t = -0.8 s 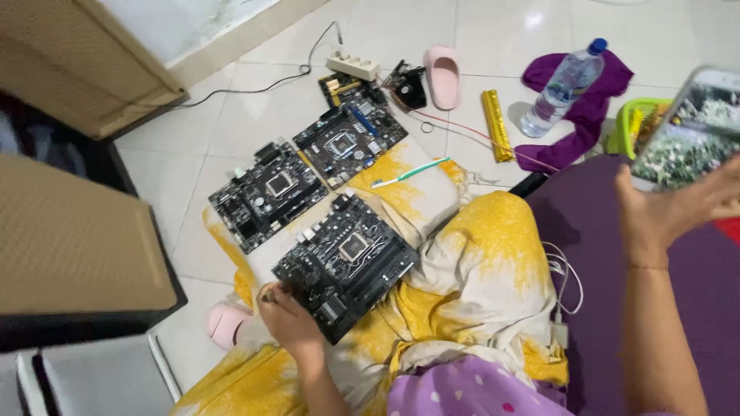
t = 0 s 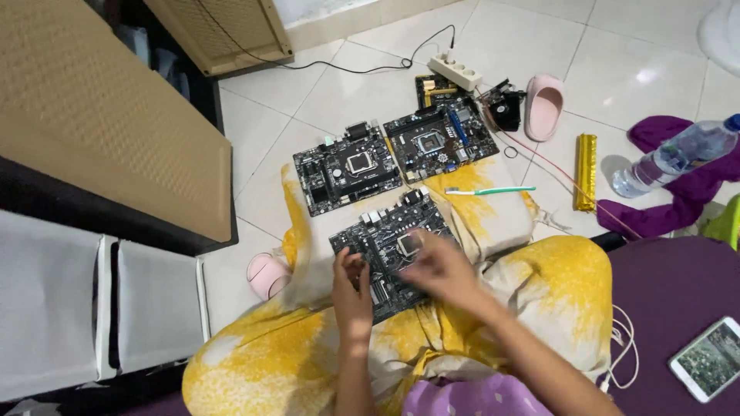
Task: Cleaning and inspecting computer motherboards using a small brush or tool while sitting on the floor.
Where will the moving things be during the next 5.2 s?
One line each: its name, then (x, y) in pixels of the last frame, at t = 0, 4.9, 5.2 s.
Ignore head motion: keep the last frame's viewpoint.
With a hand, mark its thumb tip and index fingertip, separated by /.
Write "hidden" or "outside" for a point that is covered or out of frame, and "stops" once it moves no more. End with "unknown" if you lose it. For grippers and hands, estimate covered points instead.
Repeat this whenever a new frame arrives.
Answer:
small thin brush: (353, 270) (350, 240) (349, 237)
left hand: (366, 267)/(350, 249) (331, 311)/(327, 296) (360, 309)/(361, 309)
right hand: (399, 273)/(399, 240) (349, 240)/(349, 240) (350, 234)/(348, 235)

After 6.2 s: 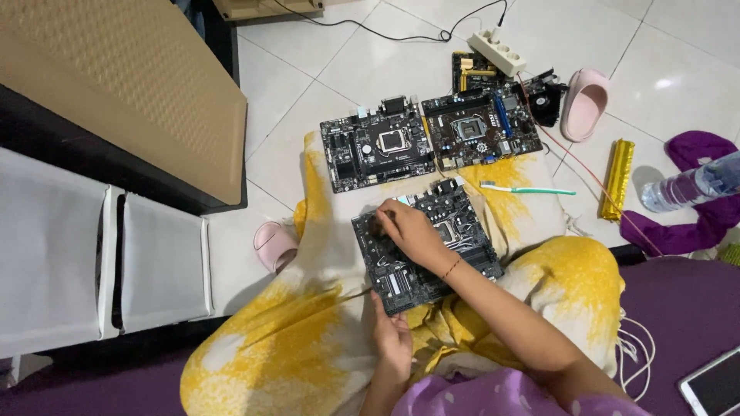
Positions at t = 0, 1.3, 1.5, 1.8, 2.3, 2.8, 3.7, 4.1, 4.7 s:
small thin brush: (380, 220) (376, 234) (372, 249) (379, 250) (384, 245) (385, 243) (388, 235) stops
left hand: (375, 298)/(377, 301) (375, 292)/(376, 285) stops
right hand: (381, 212)/(380, 217) (377, 243)/(374, 237) (373, 257)/(369, 253) (378, 256)/(374, 253) (384, 250)/(381, 249) (386, 246)/(382, 248) (387, 240)/(390, 243) (393, 236)/(392, 236) (393, 238)/(387, 231)

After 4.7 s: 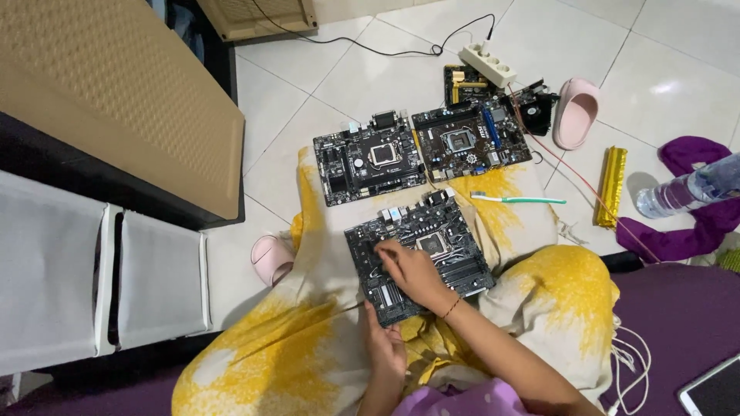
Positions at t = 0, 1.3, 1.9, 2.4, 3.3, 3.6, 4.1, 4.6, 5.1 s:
small thin brush: (380, 251) (388, 244) (382, 241) (357, 271) (361, 267) (363, 268) (379, 253) (366, 266) (380, 248)
right hand: (383, 252)/(378, 245) (386, 246)/(385, 254) (376, 245)/(379, 250) (349, 273)/(356, 272) (361, 264)/(360, 268) (365, 266)/(364, 270) (376, 253)/(374, 257) (368, 264)/(366, 268) (377, 253)/(375, 253)

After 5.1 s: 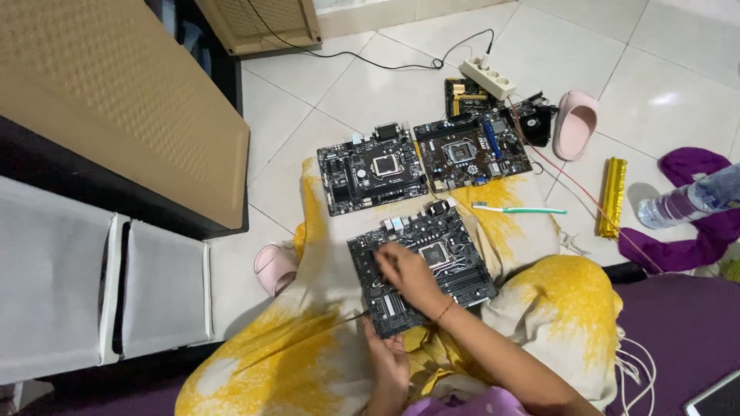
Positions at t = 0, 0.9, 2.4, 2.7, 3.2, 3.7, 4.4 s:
small thin brush: (380, 255) (368, 297) (392, 251) (393, 266) (388, 275) (400, 253) (400, 258)
left hand: (364, 320)/(372, 310) (364, 320)/(371, 313) (365, 317)/(374, 309) (362, 314)/(372, 305) (362, 302)/(374, 290) (370, 292)/(371, 290) (380, 290)/(366, 305)
right hand: (378, 261)/(375, 261) (367, 288)/(367, 292) (388, 253)/(396, 259) (390, 268)/(387, 263) (387, 277)/(387, 274) (396, 261)/(395, 251) (396, 263)/(390, 257)

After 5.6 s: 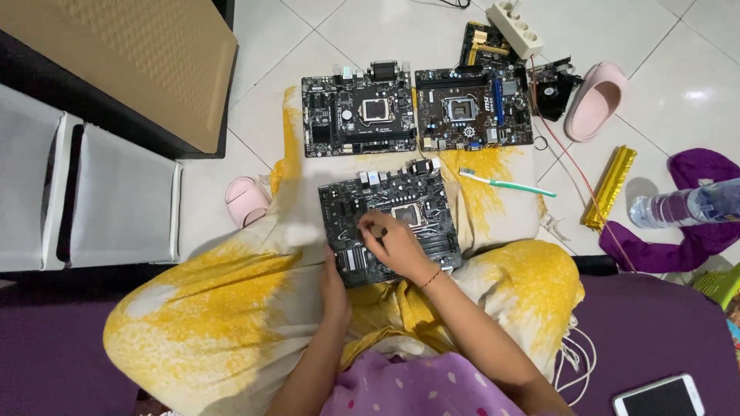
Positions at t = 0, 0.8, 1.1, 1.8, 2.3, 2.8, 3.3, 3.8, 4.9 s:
small thin brush: (373, 230) (350, 247) (346, 253) (358, 231) (349, 255) (359, 235) (356, 239) (354, 244) (353, 244)
left hand: (332, 242)/(329, 243) (325, 255)/(326, 254) (328, 252)/(329, 248) (328, 251)/(328, 253) (334, 250)/(343, 248) stops
right hand: (362, 230)/(360, 225) (343, 247)/(345, 243) (338, 255)/(339, 251) (347, 235)/(352, 242) (347, 256)/(343, 249) (355, 239)/(350, 229) (352, 239)/(346, 230) stops

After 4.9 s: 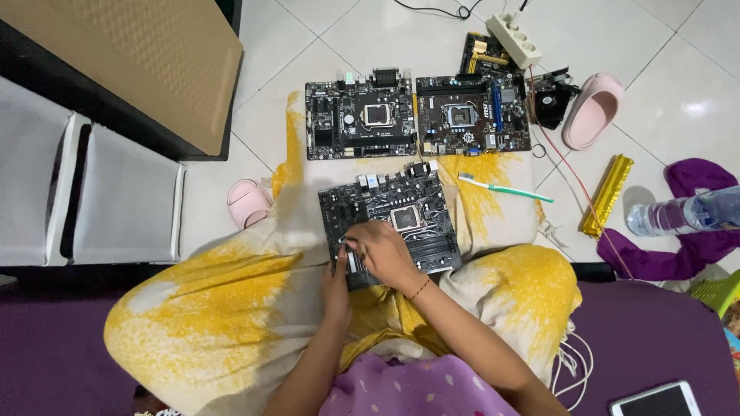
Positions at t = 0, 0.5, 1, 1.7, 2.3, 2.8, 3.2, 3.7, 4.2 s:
small thin brush: (353, 245) (356, 242) (355, 242) (369, 265) (372, 272) (364, 283) (371, 285) (353, 283) (342, 278)
left hand: (341, 253)/(343, 255) (342, 255)/(342, 252) (341, 253)/(339, 256) (342, 249)/(342, 254) (336, 267)/(327, 258) (324, 259)/(334, 264) (323, 259)/(329, 266) (326, 259)/(355, 268) (327, 261)/(353, 272)
right hand: (354, 242)/(345, 235) (355, 243)/(346, 232) (353, 245)/(345, 238) (364, 263)/(361, 261) (365, 267)/(362, 268) (357, 273)/(354, 271) (358, 274)/(355, 274) (348, 274)/(346, 278) (334, 275)/(332, 273)

